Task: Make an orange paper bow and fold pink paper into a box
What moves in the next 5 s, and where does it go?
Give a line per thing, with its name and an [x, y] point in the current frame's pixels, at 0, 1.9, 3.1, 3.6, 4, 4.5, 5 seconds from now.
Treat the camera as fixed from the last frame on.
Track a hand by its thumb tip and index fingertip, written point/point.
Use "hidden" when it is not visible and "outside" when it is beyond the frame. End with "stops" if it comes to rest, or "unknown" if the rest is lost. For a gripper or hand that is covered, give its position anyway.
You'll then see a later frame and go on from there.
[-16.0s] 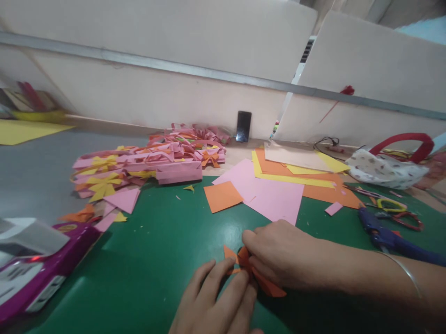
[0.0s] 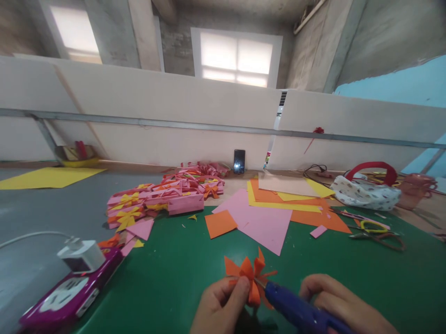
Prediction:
orange paper bow: [251, 276] [262, 288] [260, 284] [262, 283] [262, 285] [263, 281] [260, 278]
left hand: [255, 275]/[254, 306] [269, 284]/[269, 316] [264, 282]/[268, 311] [268, 281]/[271, 309] [262, 278]/[269, 299] [263, 279]/[267, 298] [264, 280]/[270, 297]

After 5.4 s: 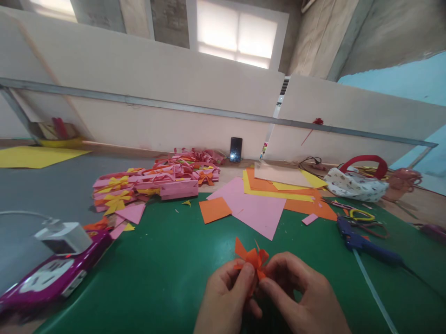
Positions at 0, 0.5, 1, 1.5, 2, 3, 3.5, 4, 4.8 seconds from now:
orange paper bow: [253, 261] [253, 261] [254, 264] [258, 269] [258, 274] [253, 280] [249, 271] [251, 271] [253, 271]
left hand: [259, 263]/[260, 279] [259, 263]/[262, 278] [260, 268]/[263, 283] [273, 298]/[276, 279] [270, 306]/[268, 278] [253, 267]/[253, 284] [251, 263]/[253, 272] [254, 265]/[253, 275] [265, 283]/[258, 274]
right hand: [266, 281]/[267, 290] [269, 283]/[268, 292] [269, 281]/[269, 293] [276, 278]/[269, 288] [274, 279]/[269, 286] [273, 278]/[269, 275] [275, 288]/[276, 305] unknown

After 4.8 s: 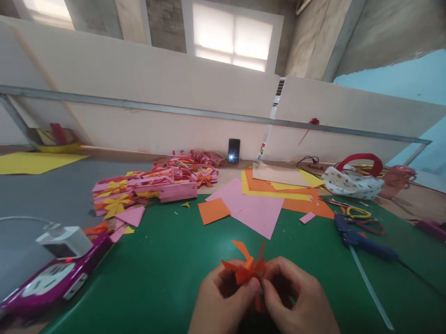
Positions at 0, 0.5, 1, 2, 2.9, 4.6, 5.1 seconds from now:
orange paper bow: [251, 269] [248, 269] [252, 275] [252, 278] [263, 269] [240, 218] [239, 216]
left hand: [262, 280]/[255, 272] [255, 275]/[252, 279] [260, 276]/[258, 271] [254, 303]/[257, 273] [246, 261]/[244, 246] unknown

